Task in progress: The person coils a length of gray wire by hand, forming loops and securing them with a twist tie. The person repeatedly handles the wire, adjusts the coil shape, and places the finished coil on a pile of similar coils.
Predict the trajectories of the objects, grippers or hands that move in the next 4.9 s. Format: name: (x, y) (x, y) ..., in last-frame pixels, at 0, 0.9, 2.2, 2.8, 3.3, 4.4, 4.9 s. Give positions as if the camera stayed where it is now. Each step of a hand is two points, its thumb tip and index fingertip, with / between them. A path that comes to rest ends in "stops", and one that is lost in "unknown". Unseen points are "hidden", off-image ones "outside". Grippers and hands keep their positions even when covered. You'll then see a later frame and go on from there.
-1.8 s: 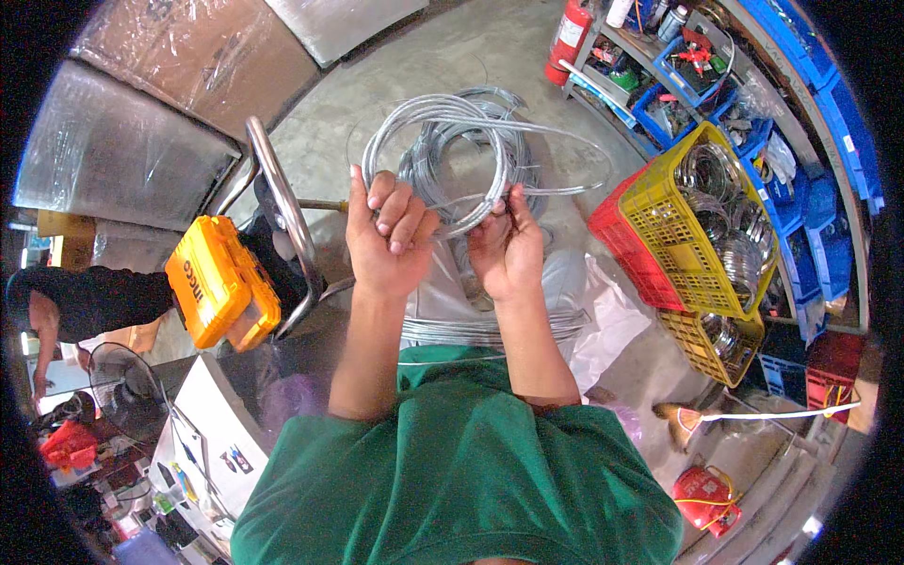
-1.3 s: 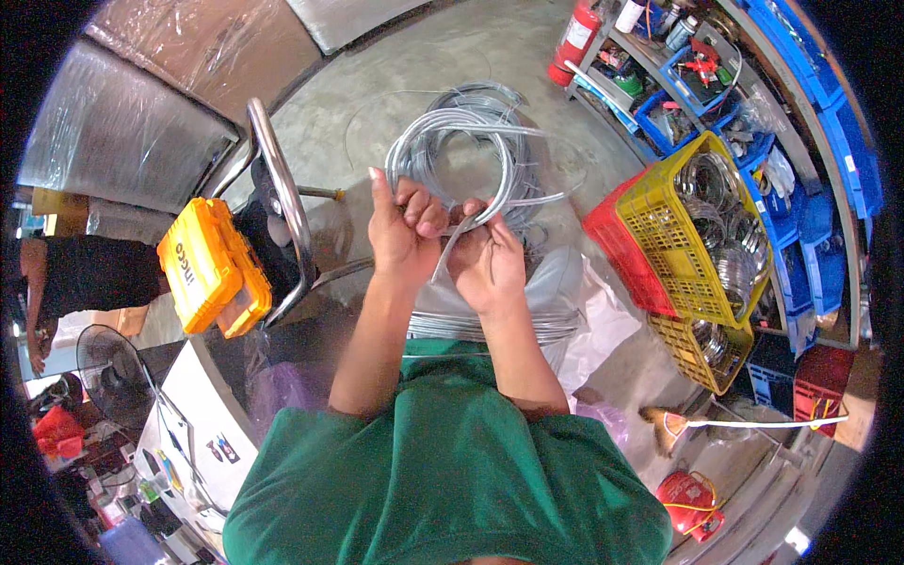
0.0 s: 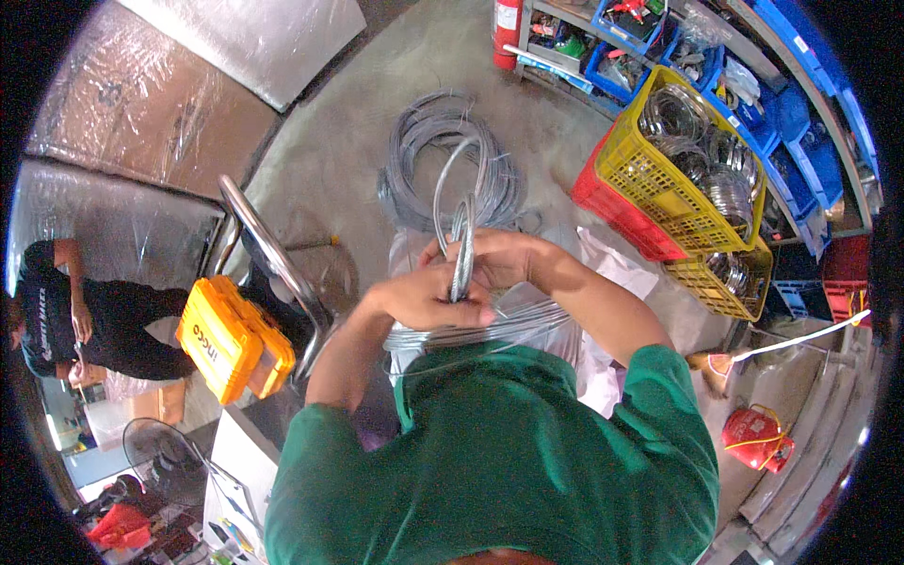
gray wire coil: (462, 247) (334, 201) (329, 201) (388, 199) (445, 238) (473, 302) (505, 343)
left hand: (485, 314)/(478, 313) (293, 200)/(325, 233) (274, 209)/(291, 160) (314, 222)/(345, 252) (394, 219)/(403, 199) (472, 286)/(461, 278) (493, 328)/(490, 350)
right hand: (450, 251)/(432, 267) (479, 304)/(478, 310) (472, 317)/(470, 315) (464, 208)/(451, 208) (445, 230)/(436, 212) (498, 209)/(488, 233) (559, 229)/(546, 266)

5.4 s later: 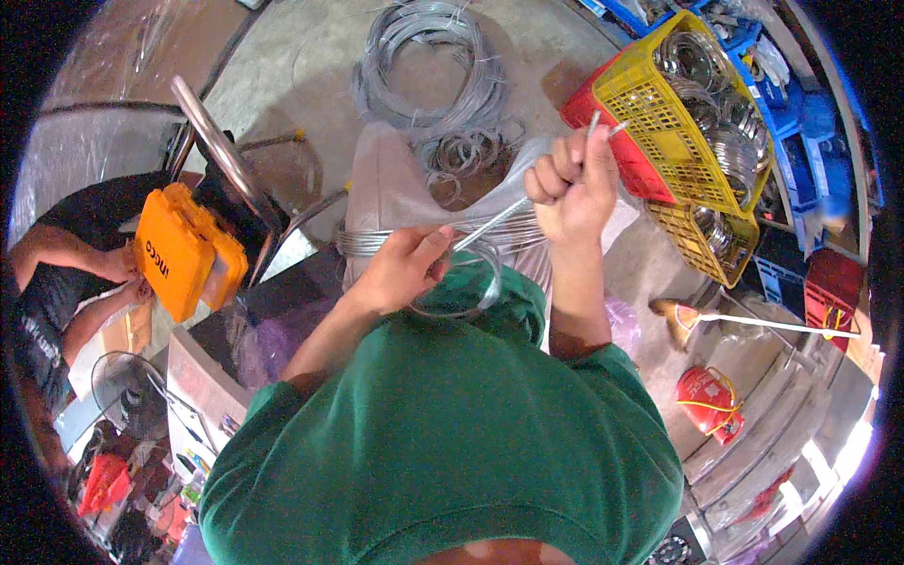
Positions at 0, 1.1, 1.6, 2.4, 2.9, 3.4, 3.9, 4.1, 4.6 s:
gray wire coil: (459, 275) (470, 175) (455, 166) (449, 140) (461, 142) (384, 170) (468, 119) (464, 115) (470, 132)
left hand: (456, 228)/(451, 261) (441, 111)/(437, 145) (439, 111)/(436, 135) (428, 103)/(435, 115) (453, 105)/(446, 120) (372, 137)/(358, 176) (441, 89)/(451, 106) (433, 97)/(445, 109) (409, 157)/(407, 154)
right hand: (604, 130)/(570, 162) (535, 119)/(503, 130) (528, 104)/(480, 112) (477, 137)/(480, 135) (487, 151)/(494, 146) (499, 194)/(526, 204) (501, 103)/(510, 110) (505, 98)/(494, 104) (492, 122)/(507, 126)

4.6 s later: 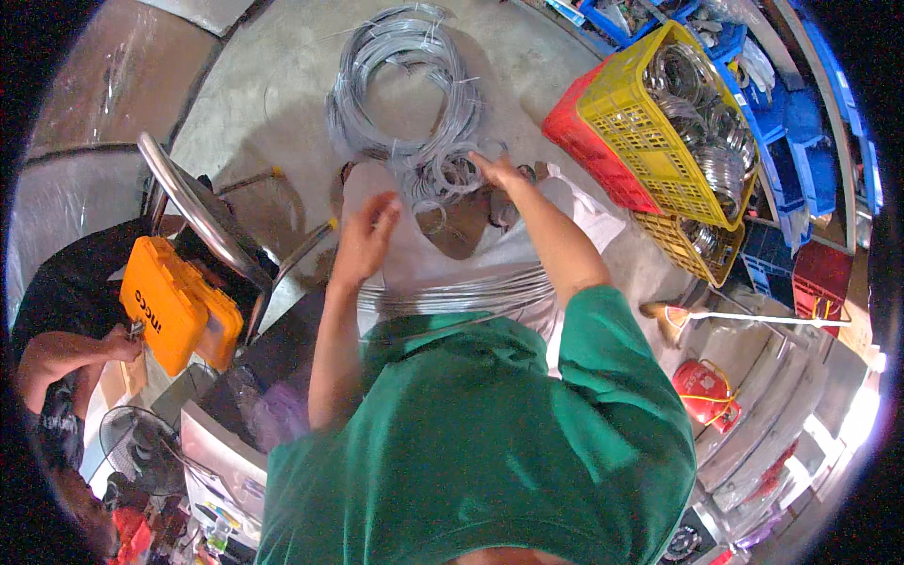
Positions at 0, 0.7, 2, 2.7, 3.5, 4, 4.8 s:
gray wire coil: (456, 169) (468, 185) hidden hidden hidden hidden hidden
gray wire coil: hidden (460, 298) (561, 166) (321, 232) (363, 154) outside (247, 32)
left hand: (399, 214)/(396, 206) (431, 285)/(423, 280) (334, 248)/(283, 244) (452, 353)/(433, 350) (412, 231)/(352, 187) (330, 392)/(378, 429) (439, 75)/(396, 80)
right hand: (477, 154)/(492, 155) (489, 291)/(493, 280) (812, 223)/(836, 179) (242, 268)/(143, 151) (452, 208)/(418, 165) unknown

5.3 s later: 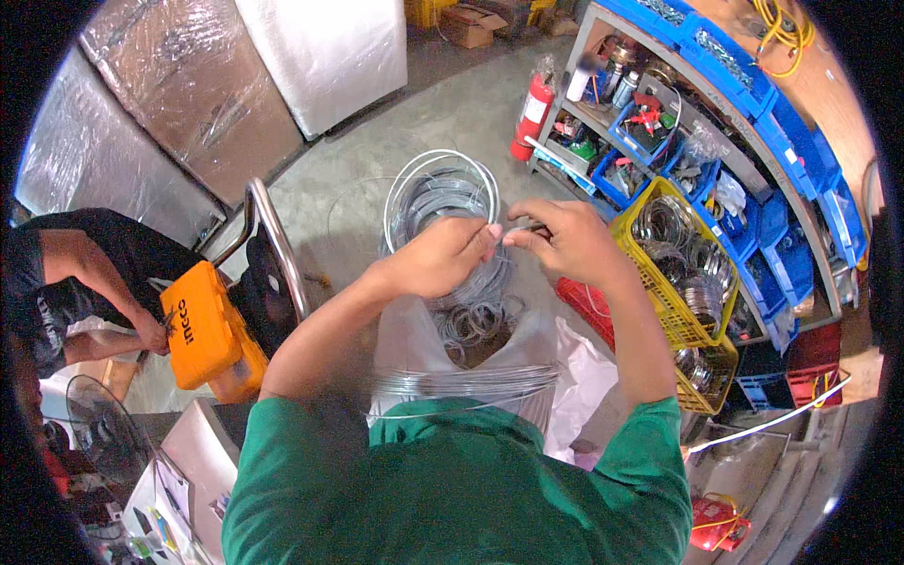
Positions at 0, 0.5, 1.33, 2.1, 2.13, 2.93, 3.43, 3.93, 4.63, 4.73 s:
gray wire coil: (442, 209) (458, 240) (462, 294) (492, 262) (499, 268) (504, 285) (521, 272) (498, 210) (415, 268) (389, 265)
left hand: (498, 234)/(483, 257) (494, 314)/(463, 305) (486, 348)/(462, 348) (494, 338)/(481, 326) (493, 345)/(484, 331) (516, 360)/(492, 349) (480, 263)/(443, 325) (468, 269)/(463, 308) (458, 335)/(468, 320) (454, 316)/(468, 305)
right hand: (511, 244)/(519, 224) (527, 300)/(550, 287) (539, 304)/(553, 272) (451, 350)/(446, 341) (452, 352)/(448, 343) (456, 332)/(451, 306) (548, 260)/(538, 237) (531, 217)/(482, 202) (428, 180)/(412, 208) (393, 172)/(394, 197)

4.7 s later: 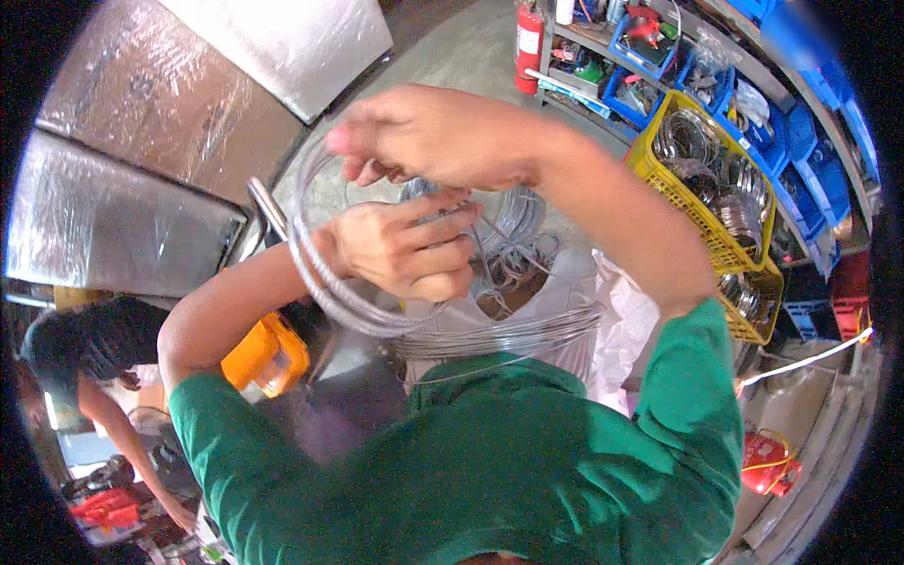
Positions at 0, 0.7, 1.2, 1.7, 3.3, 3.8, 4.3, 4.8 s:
gray wire coil: (360, 240) (335, 74) (440, 163) (475, 236) (467, 261) (454, 262) (465, 273) (468, 268)
left hand: (451, 276)/(459, 264) (357, 157)/(342, 146) (465, 248)/(439, 218) (481, 297)/(475, 265) unknown
right hand: (328, 147)/(351, 168) (396, 81)/(330, 97) (481, 203)/(472, 197) (502, 249)/(496, 255) (485, 280)/(482, 289) (473, 283)/(470, 287) (486, 294)/(486, 298) (491, 287)/(489, 290)

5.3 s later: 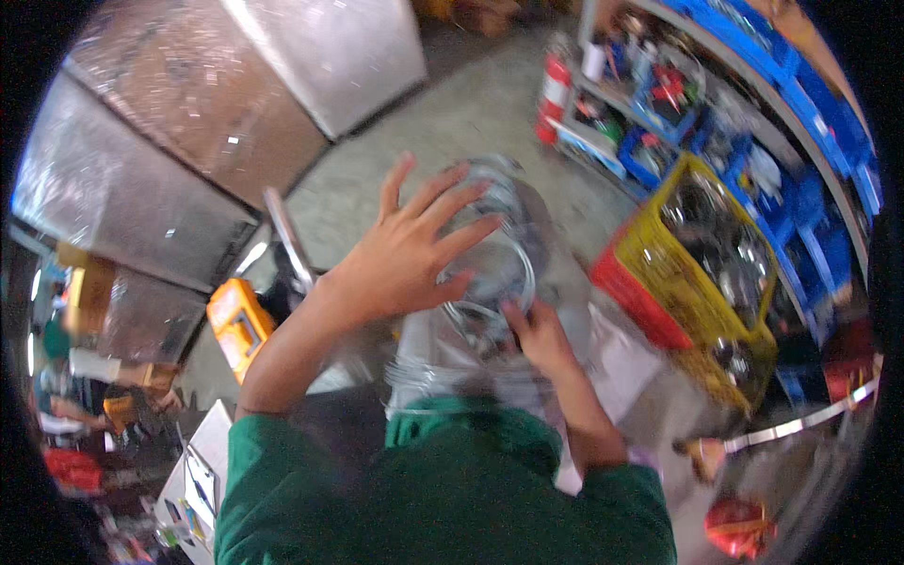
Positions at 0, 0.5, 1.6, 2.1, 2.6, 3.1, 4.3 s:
gray wire coil: (487, 275) (479, 267) (504, 317) (497, 309) (493, 282) (438, 277) (425, 331)
left hand: (463, 275)/(486, 211) (503, 327)/(484, 314) (447, 284)/(447, 318) (444, 279)/(447, 307) (449, 279)/(460, 308) (366, 256)/(374, 288) (369, 282)/(354, 328)
right hand: (506, 309)/(509, 312) (506, 294)/(509, 298) (576, 229)/(562, 247) (548, 258)/(539, 268) (496, 319)/(495, 306) (590, 311)/(597, 314) (658, 282)/(673, 281)

